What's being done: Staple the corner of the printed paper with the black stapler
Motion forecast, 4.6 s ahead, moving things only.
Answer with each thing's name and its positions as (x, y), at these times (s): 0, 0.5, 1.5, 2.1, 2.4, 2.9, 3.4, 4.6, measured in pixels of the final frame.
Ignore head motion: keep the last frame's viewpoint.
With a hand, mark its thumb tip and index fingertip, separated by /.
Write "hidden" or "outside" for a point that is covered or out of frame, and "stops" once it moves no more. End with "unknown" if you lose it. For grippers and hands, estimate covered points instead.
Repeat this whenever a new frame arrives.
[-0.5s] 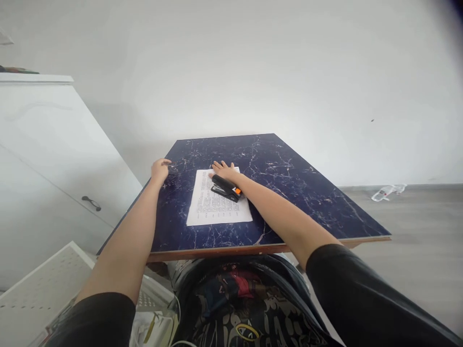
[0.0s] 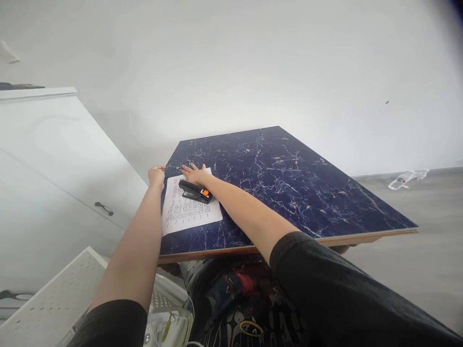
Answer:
black stapler with orange button: (195, 192) (222, 193) (240, 189) (234, 182) stops
printed white paper: (190, 201) (215, 200) (235, 199) stops
left hand: (165, 170)/(166, 168) (175, 170)/(177, 166) (217, 192)/(223, 180) (217, 192)/(223, 178) (217, 193)/(223, 177) (216, 192)/(223, 177) (216, 192)/(223, 177) (215, 196)/(222, 179)
right hand: (180, 181)/(178, 172) (208, 188)/(197, 184) (243, 194)/(242, 188) (243, 160)/(233, 172) (242, 165)/(238, 176) (243, 175)/(248, 180) (244, 173)/(246, 179) (240, 175)/(239, 178)

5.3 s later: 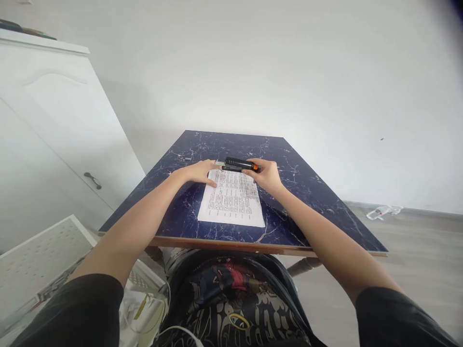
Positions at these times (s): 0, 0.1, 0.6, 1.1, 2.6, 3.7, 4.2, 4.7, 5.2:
black stapler with orange button: (241, 166) (243, 163) (240, 164) (242, 160) (235, 183) stops
small silver staple strip: hidden hidden hidden (220, 163) (231, 170) (190, 153) (191, 153) (202, 159) (215, 166)
small silver staple strip: hidden hidden hidden hidden (235, 169) (275, 161) (278, 168) stops
left hand: (216, 187)/(224, 171) (221, 184)/(225, 169) (229, 174)/(226, 169) (227, 167)/(226, 168) (233, 174)/(234, 174) (188, 162)/(193, 157) (191, 168)/(192, 167) (199, 170)/(194, 168) (216, 171)/(213, 168)
right hand: (243, 170)/(243, 165) (246, 167)/(246, 160) (254, 167)/(245, 162) (258, 164)/(250, 158) (240, 174)/(237, 170) (278, 162)/(278, 163) (282, 164)/(283, 165) stops

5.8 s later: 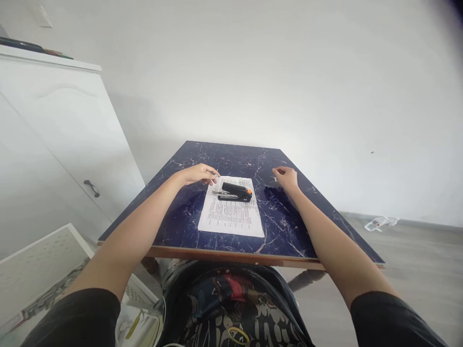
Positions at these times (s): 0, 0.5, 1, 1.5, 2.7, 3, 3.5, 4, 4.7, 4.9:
black stapler with orange button: (235, 193) (235, 192) (238, 186) (239, 187) (239, 187) (239, 187) (238, 186) (252, 176) (264, 188) (262, 189)
printed white paper: (231, 204) (231, 204) (231, 204) (231, 204) (231, 204) (231, 204) (231, 204) (233, 202) (226, 184) (227, 182)
left hand: (217, 178)/(219, 178) (218, 181)/(222, 177) (223, 186)/(226, 180) (222, 189)/(227, 186) (218, 189)/(225, 186) (221, 188)/(225, 185) (225, 184)/(226, 181) (214, 180)/(213, 180) (207, 161)/(208, 159) (205, 160)/(207, 157)
right hand: (273, 171)/(273, 173) (235, 199)/(234, 190) (239, 191)/(242, 187) (240, 192)/(242, 188) (240, 192)/(241, 188) (240, 191)/(238, 185) (236, 190)/(235, 180) (253, 175)/(251, 166) (262, 189)/(257, 184) (252, 189)/(255, 190)

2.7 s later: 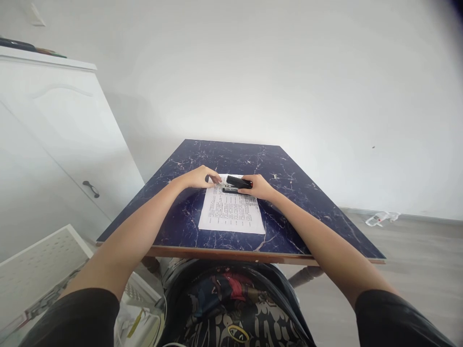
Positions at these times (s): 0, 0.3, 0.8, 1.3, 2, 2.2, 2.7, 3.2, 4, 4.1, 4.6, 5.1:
black stapler with orange button: (238, 185) (238, 185) (237, 184) (250, 173) (263, 186) (261, 187) (249, 183) (249, 183) (264, 189) (266, 188) (235, 194) (290, 215)
printed white paper: (231, 202) (231, 202) (231, 202) (231, 200) (224, 182) (225, 180) (223, 179) (223, 180) (226, 192) (226, 193) (223, 192) (275, 210)
left hand: (216, 187)/(223, 184) (219, 186)/(223, 183) (224, 182)/(225, 179) (212, 178)/(211, 179) (205, 160)/(206, 157) (203, 158)/(205, 156) (203, 158)/(205, 155) (204, 159)/(205, 156) (210, 177)/(208, 168) (210, 179)/(207, 168) (210, 171)/(204, 168) (209, 169)/(205, 169)
right hand: (239, 190)/(240, 186) (238, 189)/(236, 183) (235, 188)/(234, 178) (251, 173)/(249, 164) (261, 186)/(256, 181) (250, 186)/(254, 187) (246, 180)/(252, 188) (243, 183)/(250, 191) (253, 190)/(257, 185) (256, 185)/(259, 181) (224, 193)/(229, 190) (272, 209)/(275, 204)

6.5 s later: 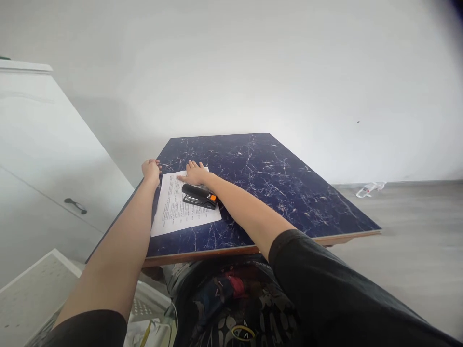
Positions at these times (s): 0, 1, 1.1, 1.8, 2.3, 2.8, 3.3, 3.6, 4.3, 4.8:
black stapler with orange button: (200, 197) (248, 195) (248, 195) (246, 173) stops
printed white paper: (185, 202) (237, 195) stops
left hand: (154, 162)/(159, 163) (220, 179)/(221, 179) (220, 183)/(221, 181) (219, 183)/(221, 181) (219, 182)/(221, 180) (214, 179)/(209, 173) (215, 179)/(214, 171) (221, 183)/(220, 177) stops
right hand: (177, 178)/(188, 164) (236, 183)/(228, 176) (237, 179)/(232, 177) (244, 172)/(236, 166) (242, 174)/(233, 165) (240, 178)/(235, 168) (254, 170)/(246, 167) (262, 174)/(252, 174) (261, 175)/(249, 174) (250, 181)/(247, 178)

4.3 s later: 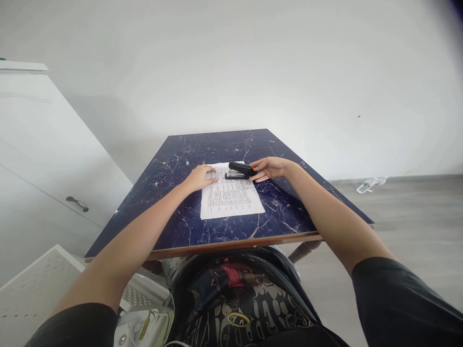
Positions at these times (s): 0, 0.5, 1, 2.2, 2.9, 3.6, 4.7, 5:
black stapler with orange button: (241, 171) (241, 172) (237, 160) (233, 159) (229, 173) stops
left hand: (217, 180)/(216, 174) (216, 180)/(216, 174) (215, 167)/(216, 163) (212, 165)/(217, 165) (219, 169)/(217, 170) (223, 181)/(224, 179) (190, 166)/(191, 163) (190, 167)/(192, 164)
right hand: (255, 171)/(244, 169) (245, 177)/(242, 174) (242, 164)/(237, 157) (246, 159)/(236, 155) (230, 177)/(234, 175) (224, 180)/(217, 173) (266, 154)/(263, 147) (266, 157)/(265, 151)

